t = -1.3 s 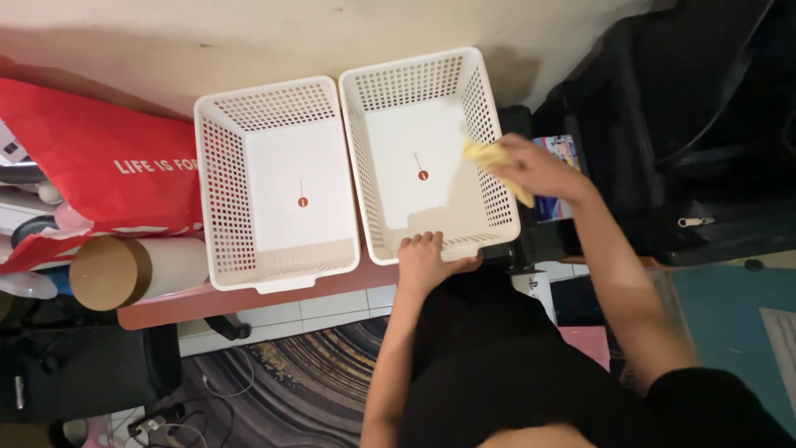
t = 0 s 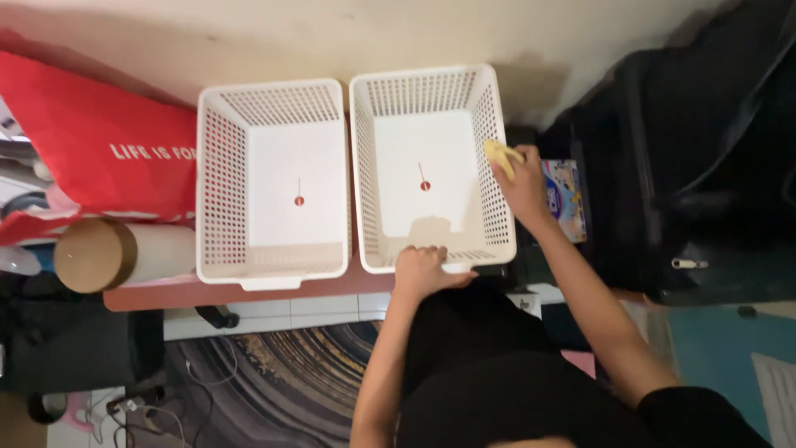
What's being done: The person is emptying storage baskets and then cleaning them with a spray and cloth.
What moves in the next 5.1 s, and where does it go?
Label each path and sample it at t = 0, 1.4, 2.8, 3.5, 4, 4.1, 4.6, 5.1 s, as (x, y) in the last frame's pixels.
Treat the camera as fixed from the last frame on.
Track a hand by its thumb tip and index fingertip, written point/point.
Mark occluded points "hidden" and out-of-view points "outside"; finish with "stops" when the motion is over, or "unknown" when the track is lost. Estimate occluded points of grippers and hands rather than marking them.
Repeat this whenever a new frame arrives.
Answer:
white perforated plastic basket: (430, 168) (432, 172) (430, 171) (431, 171) (426, 173) (427, 175) (426, 184) (434, 191)
yellow cleaning cloth: (501, 157) (525, 204) (351, 160) (352, 165) (365, 156) (369, 131) (341, 107) (367, 94)
left hand: (474, 276)/(436, 263) (411, 246)/(408, 243) (474, 276)/(438, 266) (473, 279)/(438, 264) (448, 291)/(424, 262) (444, 286)/(421, 269) (443, 291)/(420, 281) (438, 299)/(414, 288)
right hand: (493, 166)/(504, 156) (515, 218)/(515, 200) (362, 164)/(340, 168) (355, 180)/(343, 170) (370, 174)/(359, 156) (369, 148)/(363, 132) (354, 122)/(338, 106) (380, 111)/(362, 90)

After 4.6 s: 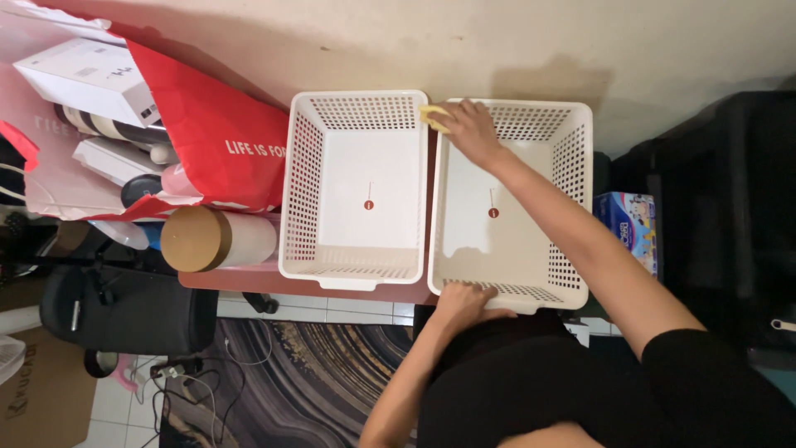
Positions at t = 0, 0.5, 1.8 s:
yellow cleaning cloth: (434, 117) (462, 107) (592, 167)
right hand: (444, 132)/(432, 115) (471, 125)/(459, 103) (580, 177)/(595, 169)

